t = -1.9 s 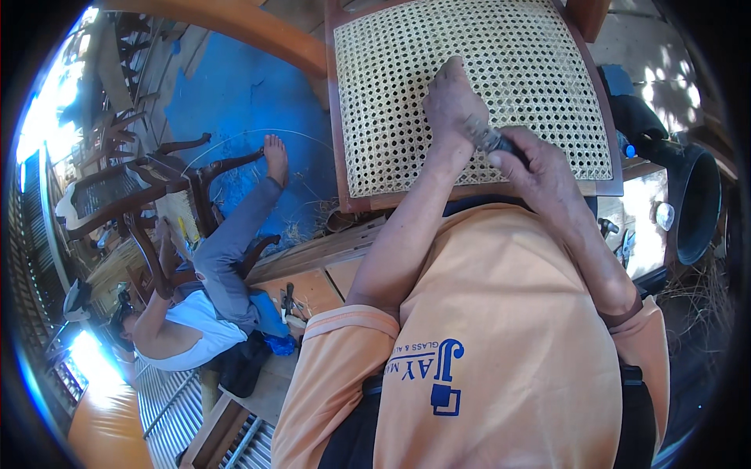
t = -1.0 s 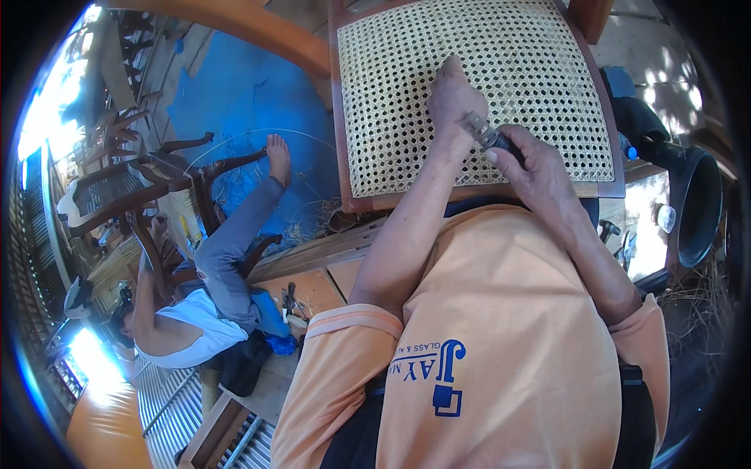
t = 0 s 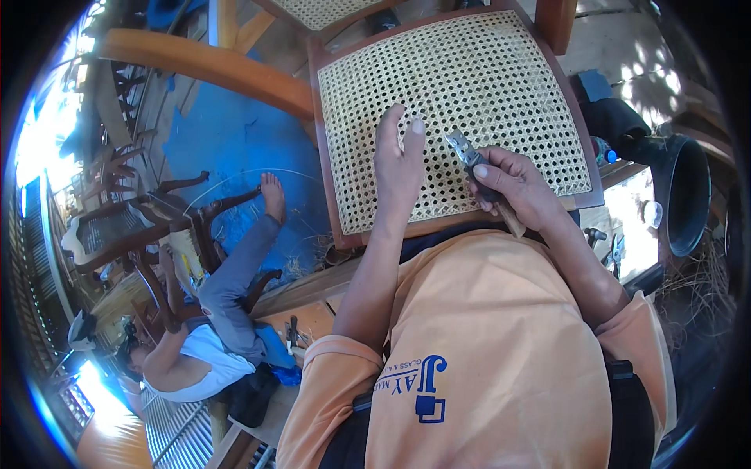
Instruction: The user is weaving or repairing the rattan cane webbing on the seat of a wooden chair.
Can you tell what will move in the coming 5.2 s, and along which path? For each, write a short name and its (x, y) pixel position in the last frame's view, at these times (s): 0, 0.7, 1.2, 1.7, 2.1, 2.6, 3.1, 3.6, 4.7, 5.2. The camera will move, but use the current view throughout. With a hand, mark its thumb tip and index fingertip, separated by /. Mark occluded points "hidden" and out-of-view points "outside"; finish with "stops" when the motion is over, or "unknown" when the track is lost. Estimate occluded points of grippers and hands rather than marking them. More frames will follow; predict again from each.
utility knife with dark grip: (479, 170) (495, 137) (503, 151) (505, 155) (556, 131) (555, 125) (557, 125) (556, 126) (569, 132) (579, 120)
left hand: (421, 126)/(400, 108) (417, 172)/(396, 151) (447, 180)/(431, 150) (467, 170)/(446, 130) (439, 179)/(413, 148) (494, 180)/(477, 139) (490, 172)/(472, 133) (424, 204)/(410, 169) (364, 133)/(336, 124) (351, 141)/(325, 134)
right hand: (477, 167)/(468, 172) (518, 148)/(499, 125) (515, 164)/(501, 142) (512, 160)/(502, 147) (557, 134)/(552, 121) (557, 128)/(553, 117) (559, 128)/(554, 118) (559, 130)/(554, 119) (560, 133)/(567, 116) (569, 127)/(570, 114)

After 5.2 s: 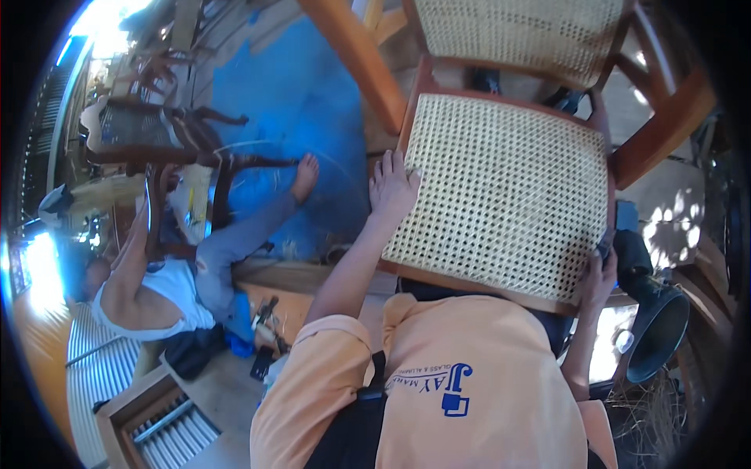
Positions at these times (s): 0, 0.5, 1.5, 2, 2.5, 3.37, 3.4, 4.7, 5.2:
utility knife with dark grip: (603, 250) (606, 255) (607, 253) (607, 252) (596, 253) (595, 252) (596, 250) (538, 270) (530, 264)
left hand: (415, 174)/(393, 154) (395, 221)/(395, 215) (379, 193)/(386, 204) (393, 203)/(397, 205) (398, 204)/(384, 180) (482, 219)/(473, 186) (483, 218)/(473, 185) (491, 210)/(482, 181) (493, 211)/(482, 180)
right hand: (594, 252)/(598, 241) (598, 253)/(602, 243) (601, 252)/(604, 242) (601, 254)/(604, 244) (592, 252)/(598, 241) (590, 249)/(596, 238) (591, 248)/(596, 238) (542, 278)/(543, 268) (534, 269)/(534, 258)

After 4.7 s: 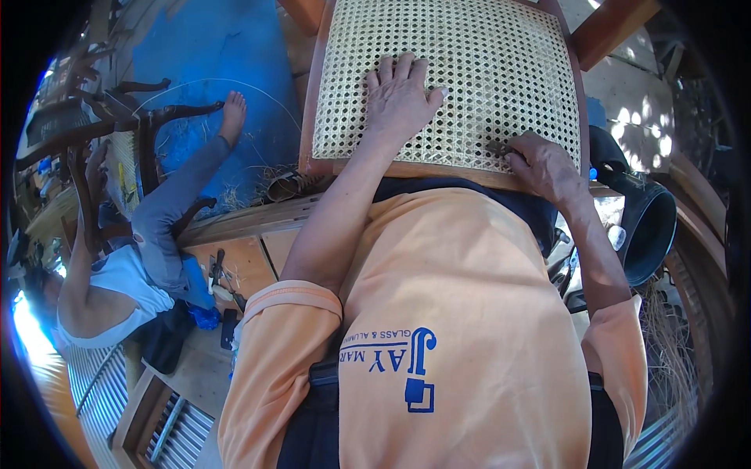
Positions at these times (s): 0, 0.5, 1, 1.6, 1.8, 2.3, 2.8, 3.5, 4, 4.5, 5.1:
utility knife with dark grip: (507, 150) (495, 142) (499, 131) (504, 132) (503, 130) (507, 135) (517, 123) (528, 108) (557, 72) stops
left hand: (437, 89)/(421, 60) (440, 90)/(421, 59) (440, 89)/(420, 60) (438, 88)/(420, 60) (439, 89)/(421, 59) (439, 90)/(421, 59) (439, 120)/(411, 74) (356, 73)/(324, 65) (352, 65)/(340, 70) stops
right hand: (514, 158)/(513, 148) (503, 148)/(500, 136) (495, 139)/(487, 130) (497, 143)/(490, 136) (495, 142)/(488, 135) (503, 143)/(496, 134) (514, 119)/(516, 110) (524, 105)/(525, 98) (549, 70)/(551, 71) (555, 73)/(559, 79) (550, 71)/(556, 72)

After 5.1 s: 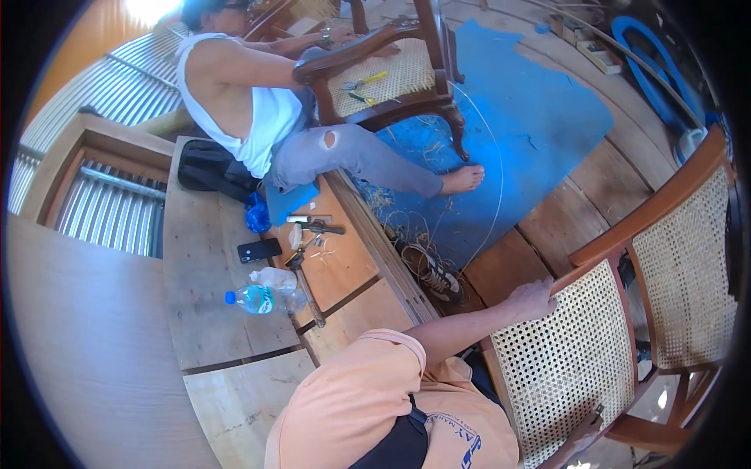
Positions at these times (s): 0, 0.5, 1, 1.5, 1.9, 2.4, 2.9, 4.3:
left hand: (553, 299)/(544, 283) (551, 298)/(543, 282) (552, 300)/(544, 282) (551, 299)/(543, 281) (550, 299)/(542, 281) (552, 298)/(542, 282) (551, 298)/(541, 284) (485, 120)/(484, 125)
right hand: (594, 411)/(595, 412) (595, 408)/(595, 410) (595, 410)/(593, 412) (595, 411)/(593, 413) (594, 411)/(592, 413) (594, 409)/(593, 411) (594, 410)/(594, 411) (591, 424)/(590, 427)

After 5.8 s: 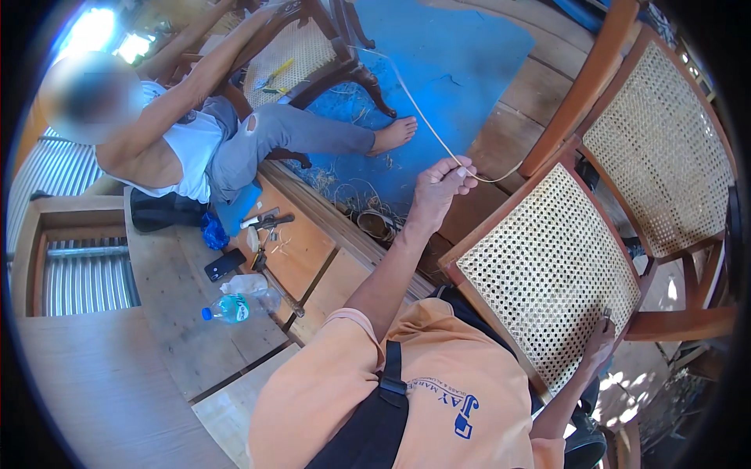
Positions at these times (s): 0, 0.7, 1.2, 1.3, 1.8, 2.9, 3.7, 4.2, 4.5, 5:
long thin rattan strand: (451, 156) (456, 183) (483, 189) (487, 189) (497, 195) (469, 166) (448, 148) (398, 165) (399, 154) (397, 132)
left hand: (462, 169)/(469, 163) (474, 210)/(475, 209) (491, 199)/(494, 191) (494, 202)/(497, 189) (500, 209)/(501, 190) (486, 185)/(491, 188) (471, 155)/(472, 151) (416, 169)/(415, 166) (423, 162)/(416, 156) (420, 156)/(416, 147)

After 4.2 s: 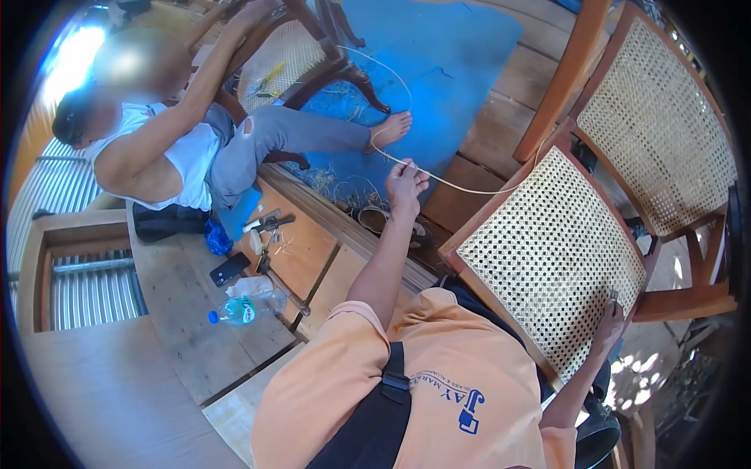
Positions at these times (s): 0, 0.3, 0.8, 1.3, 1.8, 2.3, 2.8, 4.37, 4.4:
utility knife with dark grip: (614, 303) (614, 304) (613, 304) (610, 304) (610, 305) (611, 305) (611, 304) (539, 265) (545, 269)
long thin rattan strand: (393, 159) (392, 149) (386, 127) (407, 161) (437, 192) (438, 182) (441, 174) (484, 182) (488, 186)
left hand: (413, 163)/(411, 160) (419, 155)/(412, 150) (415, 150)/(410, 141) (408, 156)/(409, 147) (440, 206)/(440, 206) (443, 192)/(442, 185) (443, 181)/(443, 174) (483, 170)/(484, 171) (479, 167)/(481, 168)
right hand: (611, 301)/(613, 299) (611, 303)/(612, 301) (609, 302)/(611, 301) (609, 302)/(611, 303) (608, 303)/(610, 304) (608, 304)/(611, 303) (609, 302)/(610, 303) (526, 243)/(516, 247) (531, 249)/(522, 254)

